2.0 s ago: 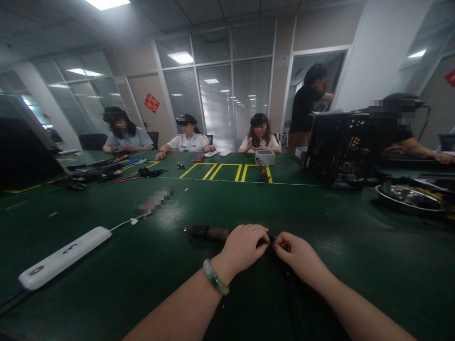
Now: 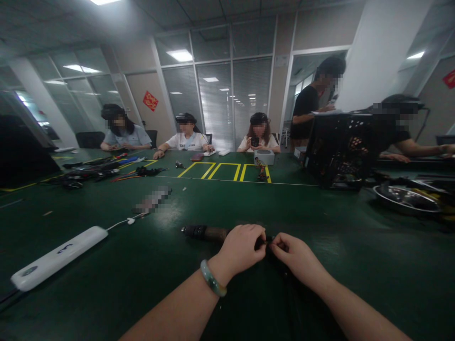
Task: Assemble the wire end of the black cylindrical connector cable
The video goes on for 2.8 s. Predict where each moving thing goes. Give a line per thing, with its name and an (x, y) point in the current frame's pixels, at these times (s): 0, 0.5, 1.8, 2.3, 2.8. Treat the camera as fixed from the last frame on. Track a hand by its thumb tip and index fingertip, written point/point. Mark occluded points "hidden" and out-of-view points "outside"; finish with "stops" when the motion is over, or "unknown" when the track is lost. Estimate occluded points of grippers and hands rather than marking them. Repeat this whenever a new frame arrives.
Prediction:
left hand: (265, 247)/(265, 241) (264, 245)/(266, 241) (261, 245)/(269, 244) (259, 243)/(269, 238) (260, 244)/(268, 227)
right hand: (273, 246)/(274, 252) (271, 245)/(272, 250) (272, 247)/(273, 254) (273, 243)/(271, 247) (273, 240)/(263, 235)

